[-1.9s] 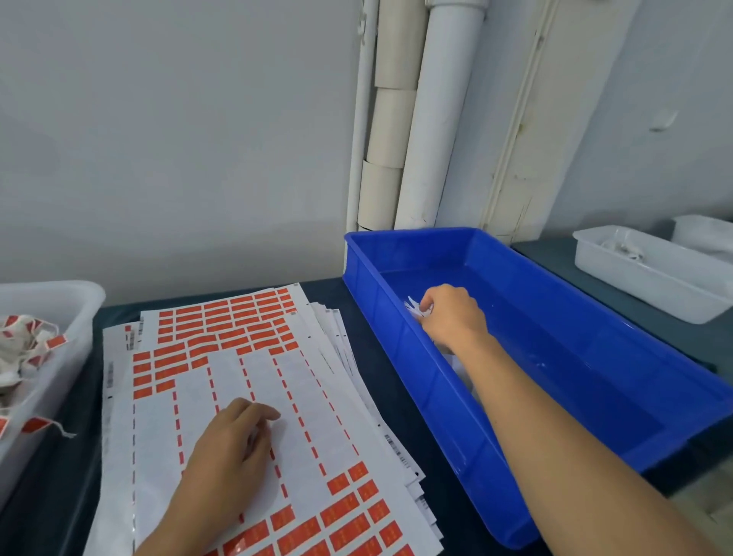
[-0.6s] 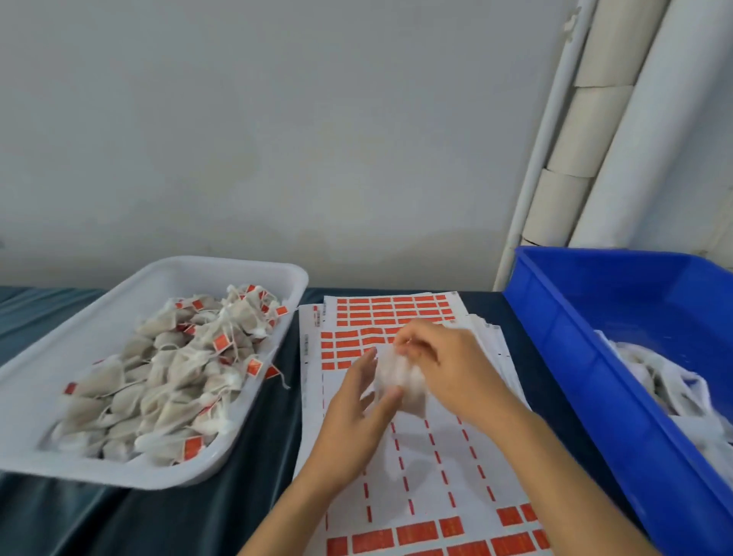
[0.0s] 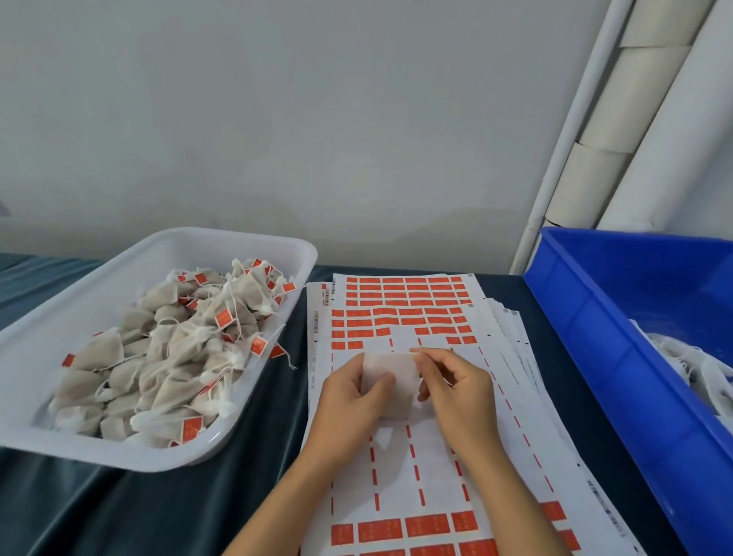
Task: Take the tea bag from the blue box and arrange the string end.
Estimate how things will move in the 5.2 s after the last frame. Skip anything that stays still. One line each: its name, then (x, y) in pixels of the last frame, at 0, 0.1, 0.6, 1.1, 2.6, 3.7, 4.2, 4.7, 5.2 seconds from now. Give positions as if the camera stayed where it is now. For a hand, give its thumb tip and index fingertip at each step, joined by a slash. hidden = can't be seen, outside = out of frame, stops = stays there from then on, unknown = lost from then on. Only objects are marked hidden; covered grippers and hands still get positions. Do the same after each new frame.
white tea bag with string: (389, 383) (392, 386) (397, 386) (399, 393) (385, 369) (398, 395) (397, 391) (389, 376) (383, 378)
left hand: (393, 372)/(396, 364) (396, 374)/(400, 365) (415, 375)/(418, 392) (397, 367)/(412, 385) (384, 351)/(403, 348) (415, 392)/(413, 396) (411, 388)/(411, 388) (398, 370)/(397, 371) (395, 370)/(401, 375)
right hand: (420, 358)/(414, 351) (421, 360)/(415, 352) (434, 354)/(433, 357) (465, 340)/(458, 342) (408, 377)/(403, 373) (414, 369)/(409, 371) (415, 366)/(406, 370) (405, 374)/(398, 371) (406, 371)/(402, 354)

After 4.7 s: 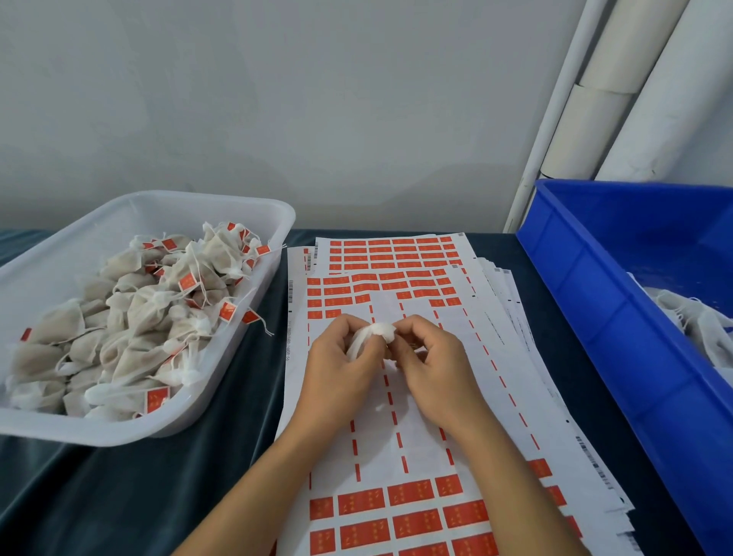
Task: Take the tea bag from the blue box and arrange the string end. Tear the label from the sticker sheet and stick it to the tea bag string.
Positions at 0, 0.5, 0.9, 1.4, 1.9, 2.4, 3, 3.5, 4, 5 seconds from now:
white tea bag with string: (371, 338) (365, 340) (374, 344) (373, 338) (368, 340) (365, 339) (380, 354) (380, 357) (367, 353) (362, 357)
left hand: (381, 332)/(379, 333) (378, 332)/(385, 336) (389, 330)/(396, 355) (377, 323)/(395, 343) (380, 328)/(395, 351) (385, 328)/(389, 345) (390, 330)/(399, 360) (380, 340)/(402, 349) (393, 338)/(403, 347) (395, 338)/(405, 343)
right hand: (388, 335)/(381, 333) (388, 331)/(385, 314) (394, 327)/(388, 321) (381, 344)/(382, 324) (381, 347)/(386, 328) (390, 333)/(396, 331) (422, 315)/(426, 318) (421, 320)/(409, 312) (405, 327)/(399, 330) (415, 317)/(416, 320)

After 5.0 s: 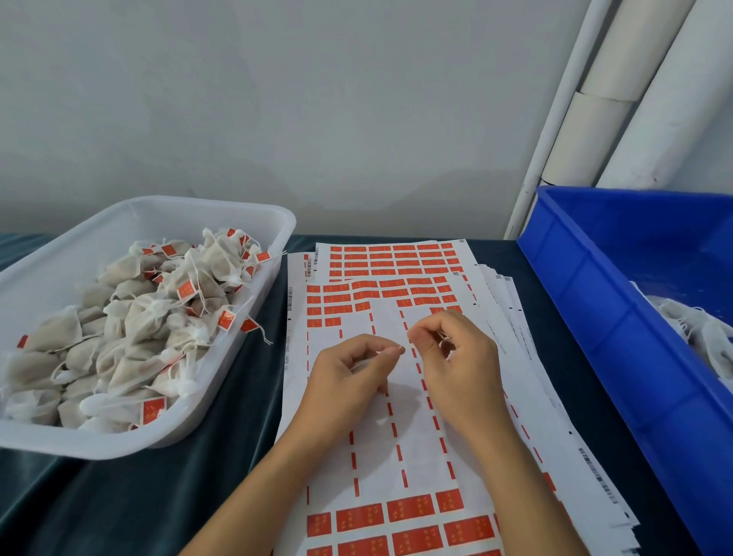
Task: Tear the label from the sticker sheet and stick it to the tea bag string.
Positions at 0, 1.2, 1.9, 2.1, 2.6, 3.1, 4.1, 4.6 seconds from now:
white tea bag with string: (362, 367) (369, 374) (369, 376) (370, 376) (369, 376) (371, 379) (371, 377) (367, 372)
red sticker label: (446, 308) (437, 308) (438, 304) (438, 302) (442, 304) (457, 299) (450, 241) (401, 307)
left hand: (395, 347)/(405, 353) (370, 337)/(384, 336) (369, 337)/(382, 335) (367, 338)/(382, 335) (368, 338)/(383, 337) (372, 338)/(386, 338) (372, 329)/(382, 350) (373, 329)/(381, 344)
right hand: (415, 326)/(416, 329) (428, 301)/(437, 302) (435, 304)/(436, 308) (437, 303)/(435, 309) (441, 300)/(444, 306) (459, 296)/(464, 295) (448, 258)/(444, 245) (386, 340)/(395, 313)

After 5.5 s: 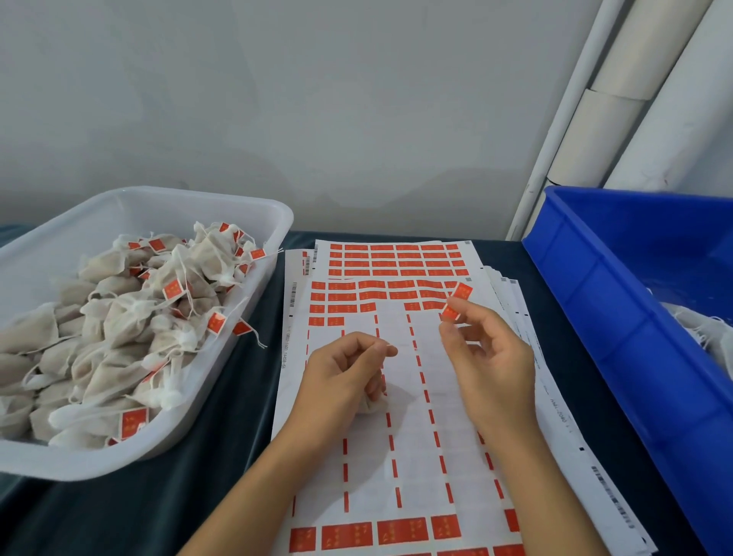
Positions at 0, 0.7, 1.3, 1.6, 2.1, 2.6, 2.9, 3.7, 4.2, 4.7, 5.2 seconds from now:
red sticker label: (456, 303) (404, 347) (401, 350) (402, 349) (398, 343) (384, 343) (387, 346) (394, 345) (409, 350) (400, 352) (393, 348)
left hand: (382, 341)/(399, 353) (385, 343)/(400, 358) (386, 342)/(401, 357) (385, 344)/(400, 358) (386, 345)/(400, 360) (376, 336)/(388, 356) (383, 340)/(393, 358) (390, 344)/(399, 354) (383, 349)/(393, 344) (397, 359)/(402, 347) (398, 357)/(396, 338)
right hand: (446, 319)/(451, 299) (411, 339)/(406, 333) (408, 343)/(402, 339) (403, 343)/(401, 336) (396, 349)/(397, 338) (411, 342)/(392, 335) (402, 347)/(396, 360) (402, 348)/(399, 348) (412, 345)/(412, 351) (408, 352)/(400, 353) (418, 343)/(412, 343)

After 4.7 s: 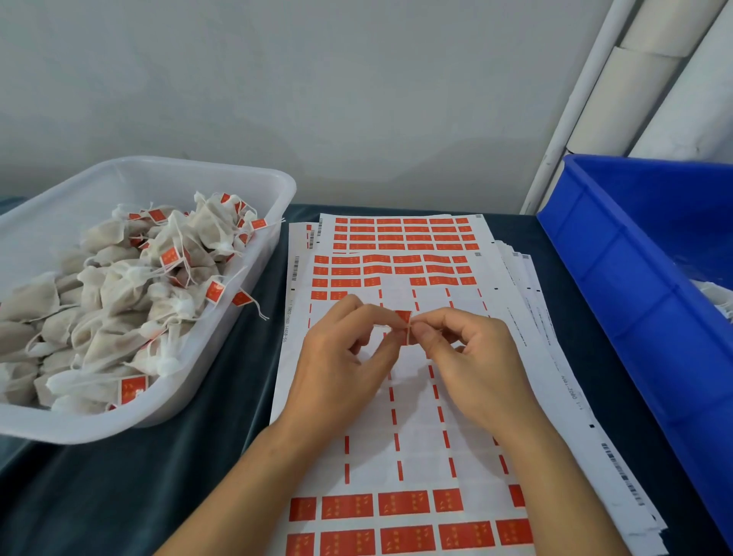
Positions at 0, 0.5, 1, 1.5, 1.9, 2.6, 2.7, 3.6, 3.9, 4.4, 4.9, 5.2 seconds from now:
white tea bag with string: hidden hidden (360, 372) (350, 400) (349, 400) (349, 401) (348, 401) (356, 398) (353, 397) (360, 383) (368, 350) (363, 348)
red sticker label: (404, 324) (398, 321) (408, 336) (408, 338) (409, 340) (410, 339) (404, 337) (405, 342) (405, 339) (402, 337) (411, 331) (416, 317)
left hand: (401, 331)/(406, 320) (403, 329)/(401, 310) (407, 328)/(407, 327) (400, 329)/(409, 339) (402, 331)/(411, 342) (404, 331)/(408, 342) (399, 327)/(403, 342) (400, 327)/(404, 338) (393, 328)/(399, 337) (394, 331)/(400, 337) (402, 336)/(398, 329) (388, 339)/(381, 332)
right hand: (413, 325)/(404, 326) (423, 315)/(418, 315) (425, 310)/(416, 308) (423, 313)/(415, 320) (422, 313)/(416, 322) (421, 314)/(411, 319) (412, 321)/(402, 314) (408, 323)/(402, 328) (408, 323)/(403, 329) (407, 326)/(402, 331) (415, 321)/(415, 323) (418, 307)/(418, 306)

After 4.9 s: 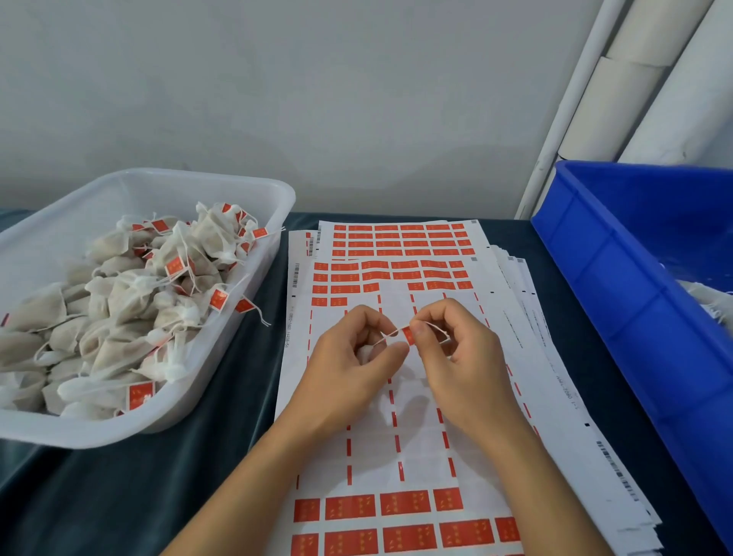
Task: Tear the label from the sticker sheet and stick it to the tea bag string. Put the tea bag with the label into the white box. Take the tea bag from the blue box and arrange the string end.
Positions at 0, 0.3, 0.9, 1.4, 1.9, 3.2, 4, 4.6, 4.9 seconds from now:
white tea bag with string: (368, 353) (363, 352) (205, 211) (209, 217) hidden hidden hidden hidden hidden
red sticker label: (409, 335) (413, 321) hidden hidden hidden hidden hidden hidden hidden
white tea bag with string: hidden hidden hidden hidden hidden (701, 239) (422, 349) (418, 326) (426, 331)
left hand: (401, 340)/(397, 332) (387, 343)/(381, 336) (181, 225)/(187, 213) (177, 247)/(193, 226) (457, 353)/(450, 317) (457, 358)/(452, 323) (411, 309)/(420, 336) (412, 307)/(414, 321) (417, 309)/(420, 333)
right hand: (413, 324)/(413, 327) (416, 311)/(416, 310) (215, 234)/(183, 222) (232, 236)/(206, 233) (537, 265)/(524, 283) (711, 188)/(710, 214) (393, 291)/(390, 288) (410, 256)/(404, 259) (461, 220)/(449, 235)

